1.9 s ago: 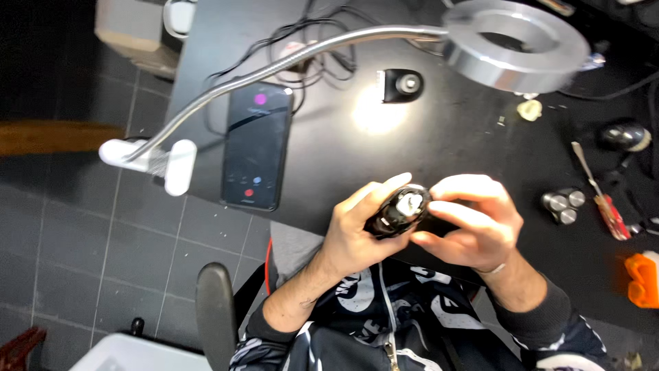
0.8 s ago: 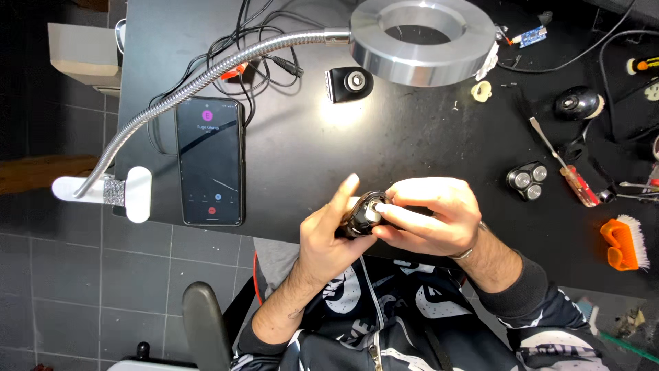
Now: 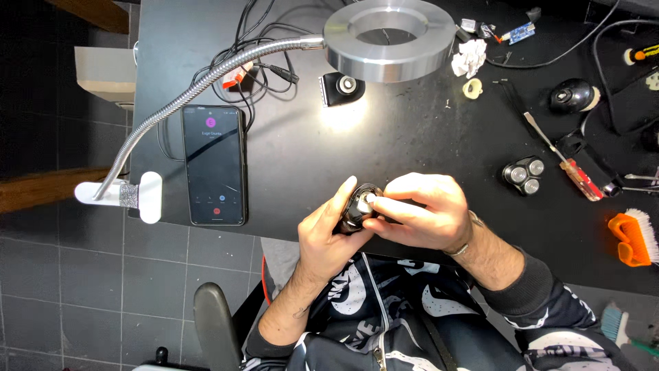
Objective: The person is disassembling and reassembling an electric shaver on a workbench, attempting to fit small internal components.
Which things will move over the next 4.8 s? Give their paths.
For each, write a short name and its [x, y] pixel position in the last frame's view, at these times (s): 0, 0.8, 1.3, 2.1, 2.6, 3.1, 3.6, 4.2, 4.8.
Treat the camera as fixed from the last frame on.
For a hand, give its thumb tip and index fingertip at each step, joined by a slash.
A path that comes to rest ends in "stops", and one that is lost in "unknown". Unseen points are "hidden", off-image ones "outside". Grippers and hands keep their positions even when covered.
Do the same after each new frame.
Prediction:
black electric shaver body: [359, 207] [355, 203] [358, 205] [361, 207] [360, 203] [349, 197] [348, 199] stops
left hand: [375, 216]/[353, 182] [376, 213]/[348, 174] [372, 221]/[346, 179] [378, 222]/[351, 183] [376, 219]/[352, 182] [370, 216]/[338, 174] [368, 217]/[336, 174] [371, 219]/[341, 177] [370, 219]/[349, 186]
right hand: [368, 215]/[375, 205] [384, 226]/[390, 196] [371, 218]/[380, 206] [369, 211]/[380, 204] [367, 209]/[376, 200] [459, 327]/[451, 333] [425, 315]/[434, 327] [486, 126]/[478, 123] [475, 99]/[472, 100]

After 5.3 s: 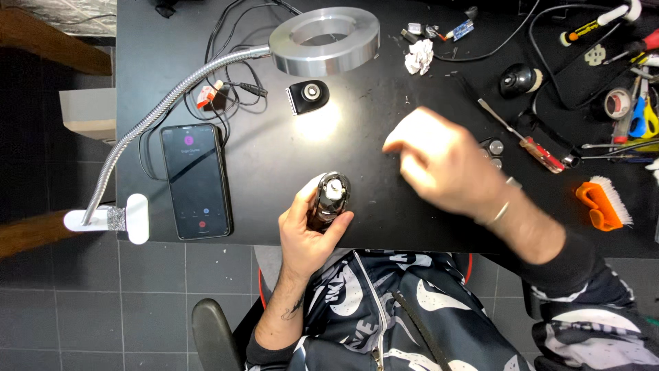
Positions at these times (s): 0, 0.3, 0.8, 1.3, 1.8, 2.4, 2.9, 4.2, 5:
black electric shaver body: [329, 199] [333, 198] [336, 198] [336, 200] [318, 197] [314, 197] [323, 199] [319, 203] [302, 213]
small cream plastic coupling: hidden hidden hidden hidden [415, 165] [398, 150] stops
red-handled flat screwdriver: [523, 140] [523, 140] [523, 140] [523, 140] [523, 140] [523, 140] [525, 144] [520, 177] [493, 185]
left hand: [350, 213]/[324, 179] [352, 212]/[328, 180] [353, 210]/[328, 179] [348, 210]/[326, 183] [347, 211]/[312, 179] [339, 213]/[307, 182] [345, 213]/[315, 180] [344, 219]/[311, 179] [330, 220]/[303, 185]
right hand: [405, 155]/[389, 149] [353, 209]/[345, 204] [344, 208]/[339, 199] [340, 209]/[334, 201] [405, 170]/[404, 158] [435, 153]/[429, 141] [535, 155]/[529, 143] [516, 186]/[547, 171] [529, 165]/[484, 157]

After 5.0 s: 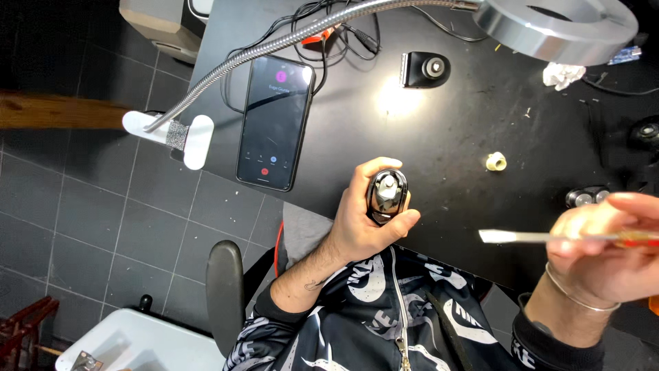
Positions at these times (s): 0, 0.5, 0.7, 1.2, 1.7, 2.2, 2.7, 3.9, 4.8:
black electric shaver body: [386, 196] [394, 197] [396, 197] [401, 205] [403, 207] [403, 206] [404, 207] [403, 196] [405, 196]
red-handled flat screwdriver: [610, 238] [538, 241] [550, 244] [533, 229] [523, 226] [520, 225] [521, 225] [651, 214] [576, 133]
left hand: [415, 214]/[399, 166] [417, 210]/[409, 172] [419, 212]/[411, 172] [425, 222]/[418, 174] [425, 225]/[421, 176] [426, 225]/[421, 176] [427, 225]/[422, 175] [424, 210]/[423, 159] [424, 209]/[423, 158]
right hand: outside/[616, 206] [489, 230]/[495, 220] [513, 239]/[498, 224] [500, 220]/[487, 213] [486, 216]/[473, 214] [484, 214]/[469, 211] [484, 214]/[471, 210] [603, 280]/[649, 179] [569, 143]/[577, 134]

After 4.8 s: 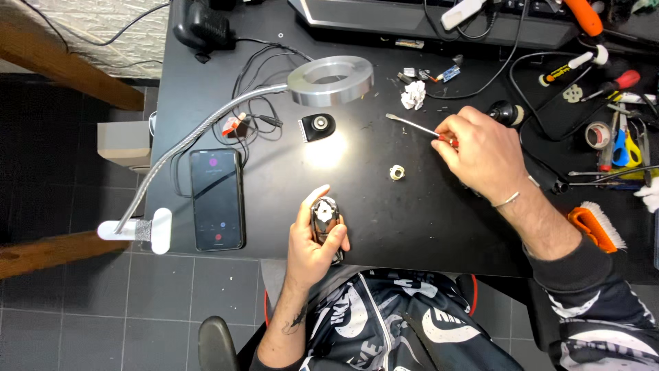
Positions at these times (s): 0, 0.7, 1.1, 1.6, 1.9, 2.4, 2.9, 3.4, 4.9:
small cream plastic coupling: [396, 172] [396, 172] [396, 172] [392, 171] [389, 170] [382, 173] [385, 173] [385, 173] [376, 172]
left hand: [342, 225]/[330, 188] [346, 227]/[333, 188] [344, 227]/[329, 186] [342, 229]/[329, 188] [343, 227]/[331, 188] [342, 227]/[329, 187] [344, 227]/[330, 187] [354, 229]/[331, 185] [355, 232]/[335, 188]
right hand: [439, 144]/[442, 136] [437, 134]/[437, 126] [387, 182]/[385, 162] [396, 167]/[386, 160] [387, 170]/[376, 163] [378, 176]/[378, 161] [390, 167]/[392, 158] [401, 161]/[399, 154] [379, 171]/[378, 171]

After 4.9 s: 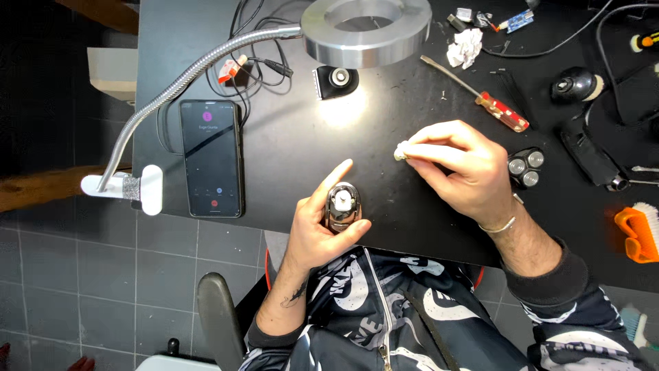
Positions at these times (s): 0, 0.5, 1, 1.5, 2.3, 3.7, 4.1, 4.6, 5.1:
black electric shaver body: [343, 206] [343, 204] [342, 202] [348, 203] [366, 218] [367, 223] [369, 220] [370, 216] [370, 215]
small cream plastic coupling: [402, 151] [400, 159] [403, 160] [394, 165] [382, 206] [382, 214] [385, 214] stops
left hand: [367, 221]/[349, 166] [368, 219]/[350, 165] [365, 217]/[354, 180] [372, 220]/[358, 172] [383, 239]/[371, 197] [384, 242]/[373, 199] [389, 237]/[375, 198] [389, 225]/[374, 198] [389, 221]/[374, 196]
right hand: [406, 152]/[406, 152] [402, 158]/[406, 154] [402, 161]/[407, 156] [398, 166]/[399, 163] [386, 205]/[385, 200] [385, 215]/[387, 211] [388, 215]/[391, 213] [388, 213]/[393, 213] [388, 209]/[392, 207]

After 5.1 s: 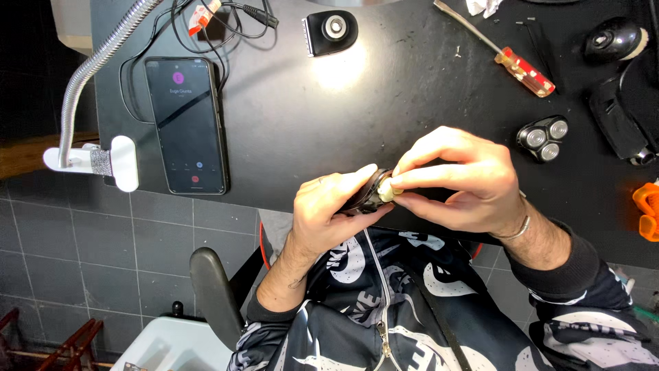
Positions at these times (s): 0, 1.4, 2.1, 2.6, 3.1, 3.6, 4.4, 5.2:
black electric shaver body: [369, 194] [374, 193] [371, 195] [376, 200] [373, 201] [375, 200] [372, 202] [369, 214]
small cream plastic coupling: [388, 190] [389, 188] [387, 189] [385, 193] [385, 198] [383, 196] [382, 200] [380, 215]
left hand: [389, 200]/[373, 172] [395, 200]/[388, 161] [386, 197]/[387, 163] [367, 195]/[389, 161] [382, 199]/[392, 172] [370, 196]/[390, 167] [382, 202]/[388, 192] [394, 221]/[384, 210]
right hand: [390, 189]/[394, 188] [393, 185]/[395, 182] [391, 188]/[396, 188] [392, 192]/[392, 184] [392, 202]/[394, 193] [394, 193]/[393, 184] [394, 204]/[391, 190] [388, 222]/[389, 215]

